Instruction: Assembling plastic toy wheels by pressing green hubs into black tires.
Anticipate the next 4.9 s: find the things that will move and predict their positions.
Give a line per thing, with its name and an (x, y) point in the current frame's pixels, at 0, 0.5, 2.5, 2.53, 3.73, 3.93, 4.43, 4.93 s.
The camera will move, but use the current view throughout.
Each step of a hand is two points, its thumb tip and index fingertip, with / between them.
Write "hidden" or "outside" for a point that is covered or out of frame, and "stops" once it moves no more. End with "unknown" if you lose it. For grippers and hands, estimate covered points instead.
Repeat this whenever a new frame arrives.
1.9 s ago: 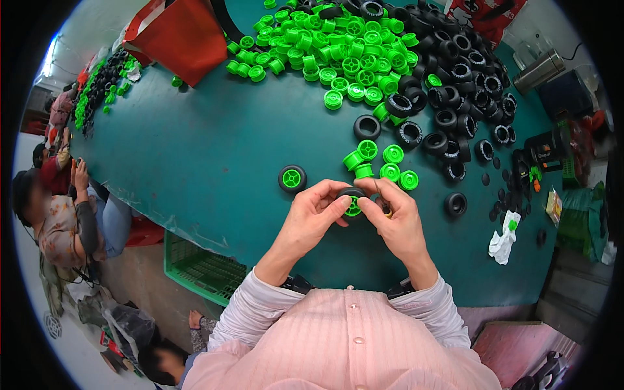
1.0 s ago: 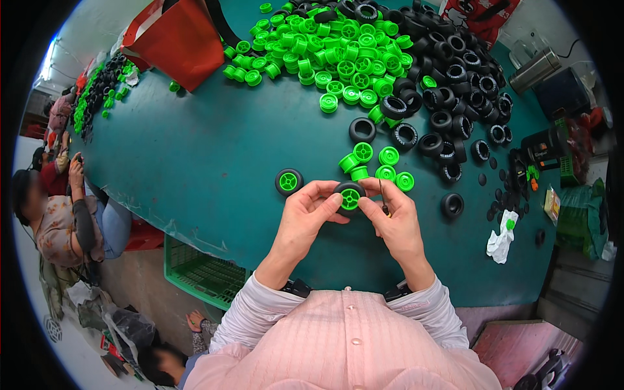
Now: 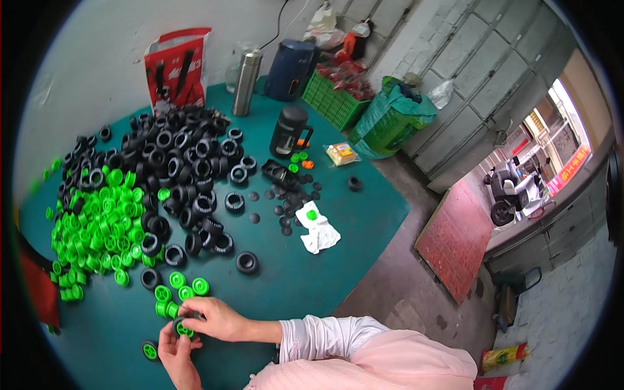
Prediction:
black toy wheel with green hub: (184, 329) (181, 340) (190, 344) (191, 344) (185, 351) (150, 370) (145, 377) (174, 354)
small yellow-handled pry tool: hidden hidden (205, 325) (205, 325) (204, 333) (204, 335) (204, 338) (204, 342)
left hand: (184, 334)/(179, 321) (171, 340)/(174, 330) (180, 346)/(179, 338) (181, 347)/(179, 338) (179, 349)/(177, 340) (146, 365)/(140, 359) (159, 381)/(130, 371) (189, 358)/(155, 344)
right hand: (185, 323)/(184, 315) (179, 333)/(173, 324) (189, 337)/(191, 334) (190, 338)/(193, 334) (191, 344)/(187, 333) (194, 294)/(193, 286) (209, 277)/(209, 277) (178, 347)/(177, 343)

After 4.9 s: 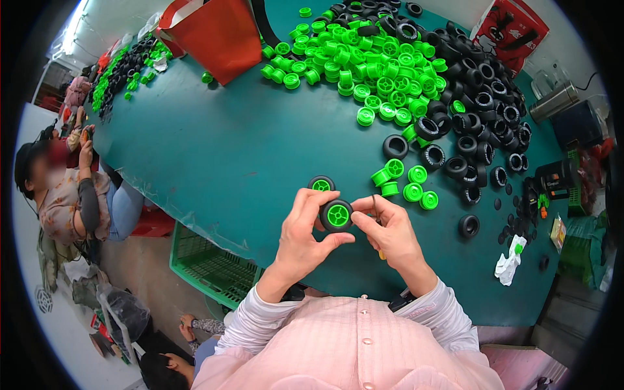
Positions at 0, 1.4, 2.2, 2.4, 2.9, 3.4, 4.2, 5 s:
black toy wheel with green hub: (336, 215) (254, 191) (265, 192) stops
black rubber tire: (469, 226) (469, 226) (391, 223) (384, 220) (357, 220) (331, 228) (339, 216) (353, 215)
green plastic hub: (428, 200) (441, 212) (424, 235) (416, 240) (415, 239) (414, 237) (416, 238) (403, 225)
small yellow-handled pry tool: (379, 239) hidden hidden hidden (414, 235) hidden hidden (419, 239)
left hand: (348, 234)/(336, 193) (246, 185)/(243, 178) (382, 241)/(392, 206) (379, 238)/(386, 205) (355, 235)/(351, 219) (331, 243)/(326, 227) (331, 238)/(323, 214) (345, 216)/(360, 205)
right hand: (352, 217)/(350, 212) (428, 219)/(445, 207) (415, 243)/(430, 226) (407, 242)/(424, 220) (395, 226)/(400, 218) (429, 234)/(434, 223) (411, 247)/(424, 224) (399, 236)/(406, 217)

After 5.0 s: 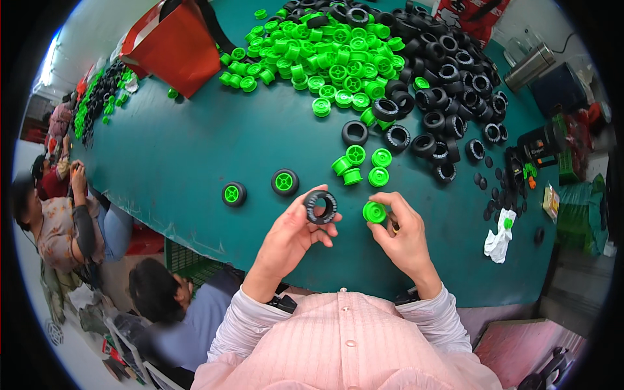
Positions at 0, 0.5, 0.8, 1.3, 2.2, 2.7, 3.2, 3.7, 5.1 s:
black rubber tire: (320, 207) (319, 216) (317, 208) (330, 202) (330, 203) (336, 206) (333, 201) (339, 208) (337, 202)
green plastic hub: (374, 212) (359, 209) (359, 205) (344, 207) (355, 200) (351, 207) (346, 205) (347, 213) (332, 209)
small yellow-handled pry tool: (394, 224) (386, 226) (387, 224) (377, 224) (387, 215) (381, 220) (373, 221) hidden (376, 218)
left hand: (309, 209)/(328, 196) (316, 223)/(325, 198) (333, 224)/(322, 181) (336, 217)/(333, 180) (324, 207)/(336, 180) (350, 224)/(335, 185) (338, 207)/(340, 182) (344, 215)/(351, 189) (333, 209)/(335, 187)
right hand: (372, 224)/(377, 203) (361, 225)/(365, 199) (360, 220)/(364, 192) (353, 218)/(353, 191) (356, 215)/(362, 191) (355, 222)/(354, 196) (344, 219)/(351, 187) (350, 225)/(352, 194) (344, 218)/(351, 200)

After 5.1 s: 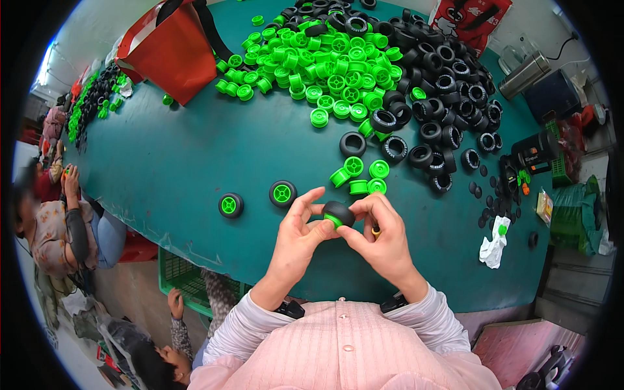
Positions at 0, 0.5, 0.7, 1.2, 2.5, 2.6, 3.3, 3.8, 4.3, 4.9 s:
small yellow-handled pry tool: (375, 229) (369, 228) (369, 229) (367, 228) (371, 220) (372, 220) (367, 219) stops
left hand: (334, 221)/(335, 198) (335, 223)/(332, 203) (337, 225)/(334, 213) (331, 219)/(332, 211) (335, 210)/(336, 196) (335, 210)/(335, 195) (331, 212)/(332, 197) (334, 212)/(333, 198) (334, 210)/(332, 196) (338, 217)/(333, 202)
right hand: (343, 229)/(351, 212) (340, 222)/(342, 205) (339, 221)/(344, 209) (336, 222)/(342, 211) (345, 212)/(350, 202) (344, 213)/(349, 203) (340, 212)/(346, 200) stops

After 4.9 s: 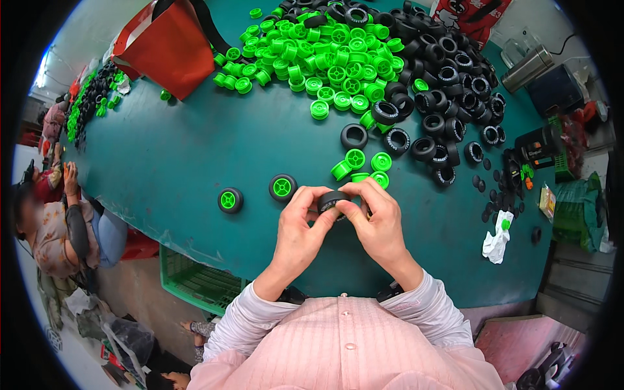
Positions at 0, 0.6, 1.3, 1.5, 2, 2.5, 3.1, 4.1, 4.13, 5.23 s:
black rubber tire: (333, 204) (337, 206) (338, 207) (337, 209) (335, 212) (336, 210) (338, 219) (337, 216) stops
small yellow-handled pry tool: (369, 213) (371, 214) (372, 212) (372, 216) (370, 211) (371, 220) (369, 215) (371, 228) (371, 226) (373, 217)
right hand: (340, 202)/(348, 194) (342, 205)/(348, 196) (344, 204)/(351, 197) (345, 206)/(351, 199) (343, 202)/(346, 199) (343, 213)/(351, 205) (338, 206)/(346, 201) (344, 216)/(348, 207) (345, 215)/(348, 207) (348, 212)/(351, 202)

